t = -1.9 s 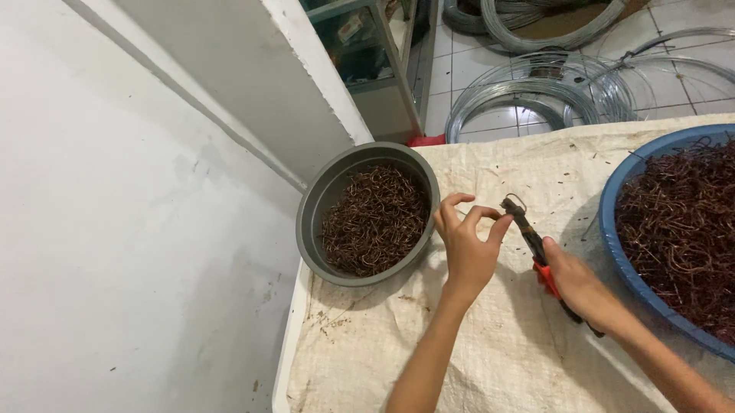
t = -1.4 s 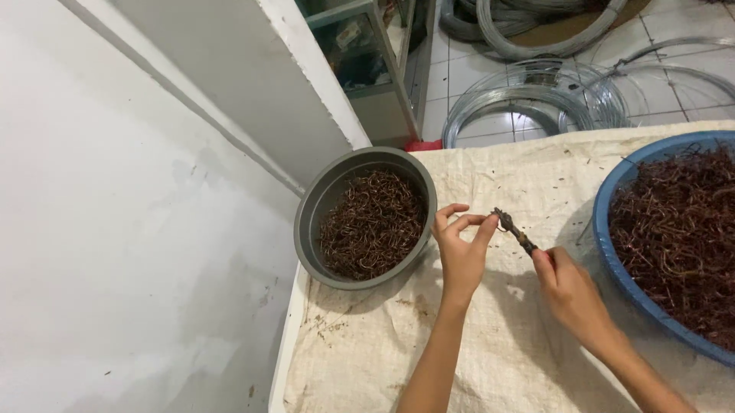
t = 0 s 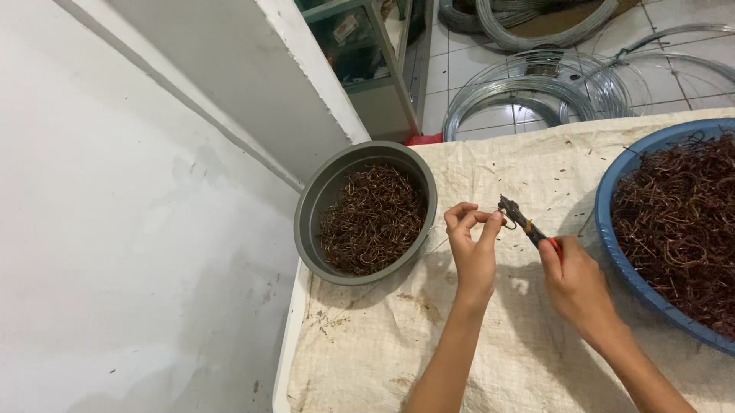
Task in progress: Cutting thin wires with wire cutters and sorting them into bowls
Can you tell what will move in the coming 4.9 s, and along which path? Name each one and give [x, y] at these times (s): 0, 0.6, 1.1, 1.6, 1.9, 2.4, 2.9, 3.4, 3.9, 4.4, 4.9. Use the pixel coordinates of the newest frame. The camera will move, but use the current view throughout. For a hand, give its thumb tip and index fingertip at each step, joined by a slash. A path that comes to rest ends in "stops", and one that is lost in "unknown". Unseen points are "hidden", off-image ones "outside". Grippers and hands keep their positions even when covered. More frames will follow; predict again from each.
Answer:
black and orange wire cutters: [550, 247] [544, 256] [547, 257] [538, 243] [521, 232] [512, 245] [531, 241] [536, 261] [495, 249] [485, 261] [496, 260]
small bent copper wire piece: [506, 219] [506, 221] [508, 219] [510, 190] [519, 169] [501, 190] [527, 187] hidden hidden hidden hidden
left hand: [498, 213]/[498, 224] [497, 217]/[499, 227] [502, 215]/[502, 229] [507, 190]/[502, 203] [517, 165]/[508, 170] [498, 190]/[490, 195] [522, 188]/[515, 194] [590, 198]/[587, 184] [395, 201]/[390, 194] [384, 195]/[384, 196] [378, 192]/[377, 197]
right hand: [544, 244]/[548, 257] [544, 244]/[538, 272] [527, 253]/[540, 276] [527, 255]/[535, 266] [497, 234]/[501, 242] [489, 249]/[496, 260] [508, 242]/[500, 252] [526, 254]/[514, 258] [489, 263]/[478, 266] [479, 276]/[471, 279] [488, 274]/[482, 278]

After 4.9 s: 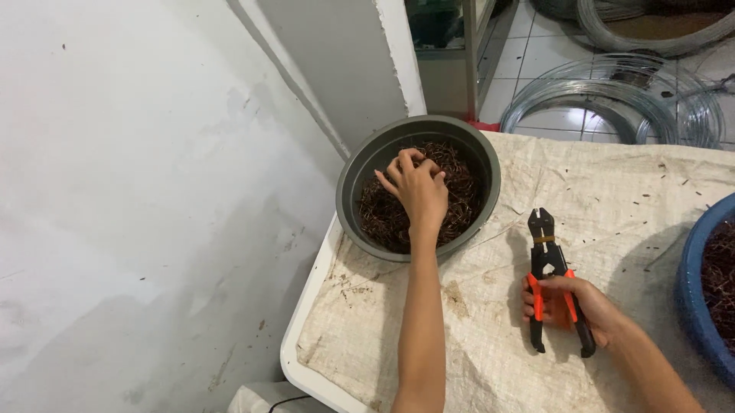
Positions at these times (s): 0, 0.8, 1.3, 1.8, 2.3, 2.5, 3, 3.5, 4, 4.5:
black and orange wire cutters: [550, 273] [546, 273] [547, 274] [545, 273] [540, 271] [543, 271] [582, 277] [599, 270] stops
small looped copper wire piece: hidden hidden hidden hidden [440, 162] [463, 162] [560, 173] [602, 182] [591, 187] [577, 180]
left hand: [443, 173]/[441, 178] [419, 161]/[415, 167] [447, 204]/[438, 205] [404, 166]/[403, 171] [420, 170]/[417, 173] [442, 172]/[438, 179] [537, 187]/[533, 193] [584, 199]/[576, 210] [583, 206]/[576, 216] [567, 189]/[562, 198]
right hand: [537, 285]/[528, 287] [533, 283]/[525, 288] [534, 285]/[523, 289] [531, 283]/[522, 287] [526, 283]/[518, 287] [528, 282]/[519, 286] [561, 288]/[555, 289] [577, 280]/[579, 289] [571, 276]/[573, 282] [574, 272]/[580, 279]

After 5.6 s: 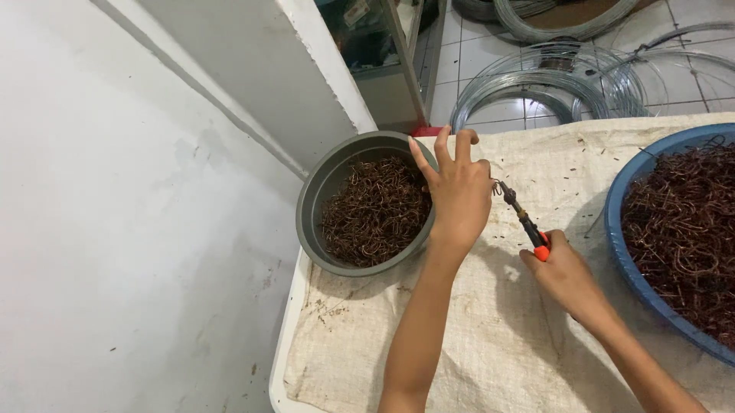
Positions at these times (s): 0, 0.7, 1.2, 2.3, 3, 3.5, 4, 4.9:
small looped copper wire piece: [496, 187] [504, 189] hidden [497, 198] [495, 199] [509, 189] [507, 190] [550, 178]
left hand: [477, 182]/[482, 190] [504, 192]/[497, 190] [508, 182]/[506, 197] [499, 185]/[495, 195] [498, 186]/[494, 195] [510, 178]/[508, 186] [508, 182]/[503, 186] [535, 164]/[526, 167]
right hand: [524, 252]/[539, 253] [516, 259]/[525, 276] [522, 265]/[520, 269] [528, 272]/[534, 275] [527, 273]/[531, 272] [531, 264]/[526, 270] [510, 259]/[517, 268] [527, 248]/[514, 248]

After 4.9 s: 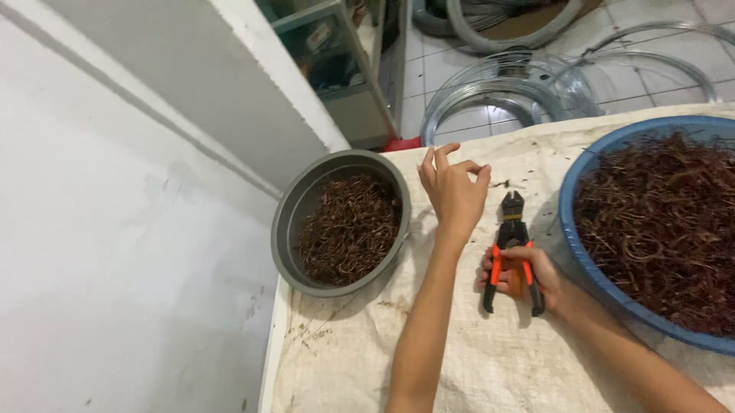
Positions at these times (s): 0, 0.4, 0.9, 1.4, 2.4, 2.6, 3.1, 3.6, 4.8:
black and orange wire cutters: [512, 245] [518, 272] [464, 262] [461, 270] [456, 273] [452, 275] [454, 273] [490, 262] [516, 248]
small looped copper wire piece: hidden hidden hidden hidden hidden hidden hidden [428, 212] [471, 234]
left hand: [490, 172]/[482, 175] [580, 189]/[562, 170] [411, 213]/[408, 204] [345, 223]/[344, 224] [352, 224]/[347, 214] [353, 222]/[353, 223] [341, 208]/[340, 214] [417, 212]/[415, 215] [459, 225]/[465, 231]
right hand: [496, 251]/[484, 252] [512, 252]/[502, 257] [456, 277]/[450, 281] [454, 283]/[448, 288] [449, 287]/[444, 294] [444, 289]/[441, 297] [444, 286]/[443, 295] [479, 277]/[472, 279] [501, 258]/[487, 262]

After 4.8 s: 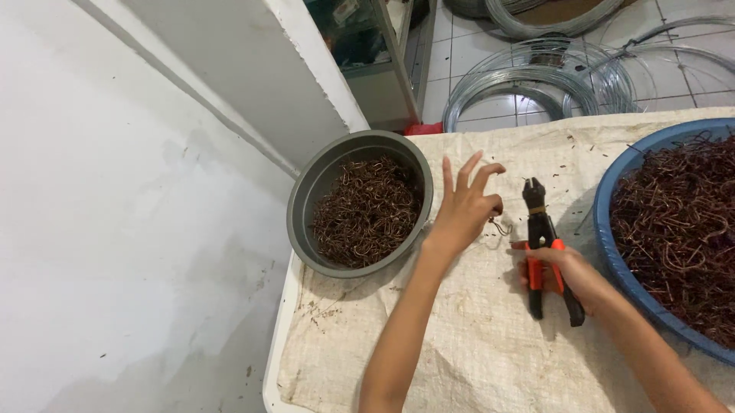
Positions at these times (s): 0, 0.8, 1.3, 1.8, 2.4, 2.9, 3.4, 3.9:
small looped copper wire piece: [498, 225] [516, 222] [517, 201] [513, 176] [498, 178] [506, 186] [507, 188] [499, 192]
left hand: [486, 214]/[492, 222] [520, 231]/[505, 235] [507, 217]/[505, 220] [502, 193]/[496, 195] [492, 201]/[485, 203] [499, 204]/[493, 208] [501, 200]/[487, 194] [501, 204]/[491, 204]
right hand: [527, 252]/[510, 255] [537, 246]/[521, 246] [530, 250]/[529, 262] [528, 256]/[529, 269] [517, 259]/[520, 266] [519, 255]/[525, 264] [520, 256]/[528, 268] [513, 258]/[520, 267]

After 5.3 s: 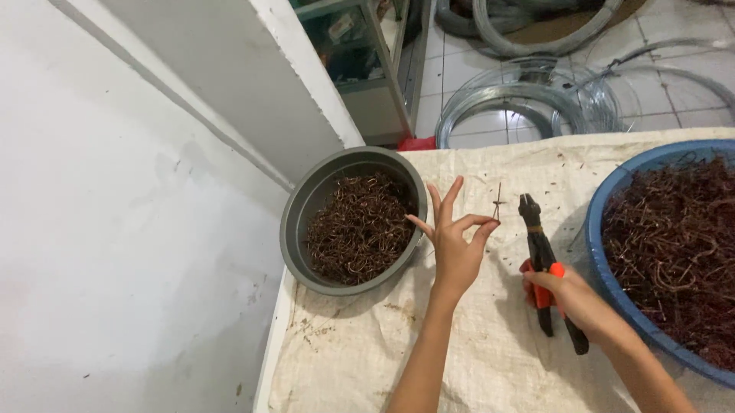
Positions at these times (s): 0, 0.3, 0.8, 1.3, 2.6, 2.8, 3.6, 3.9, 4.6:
black and orange wire cutters: [543, 263] [538, 263] [548, 267] [543, 266] [539, 270] [536, 270] [529, 273] stops
small looped copper wire piece: [497, 205] [501, 205] [511, 214] [502, 211] [508, 221] [505, 225] [496, 218] stops
left hand: [497, 222]/[498, 225] [497, 219]/[497, 227] [509, 222]/[506, 233] [494, 211]/[498, 219] [485, 222]/[501, 208] [509, 221]/[503, 217] [492, 208]/[485, 218] [483, 209]/[487, 217] [489, 211]/[487, 218]
right hand: [525, 274]/[524, 279] [520, 274]/[528, 286] [528, 277]/[533, 287] [524, 274]/[532, 281] [524, 278]/[528, 284] [520, 281]/[528, 286] [512, 281]/[512, 283] [508, 283]/[513, 287] [505, 280]/[508, 282]

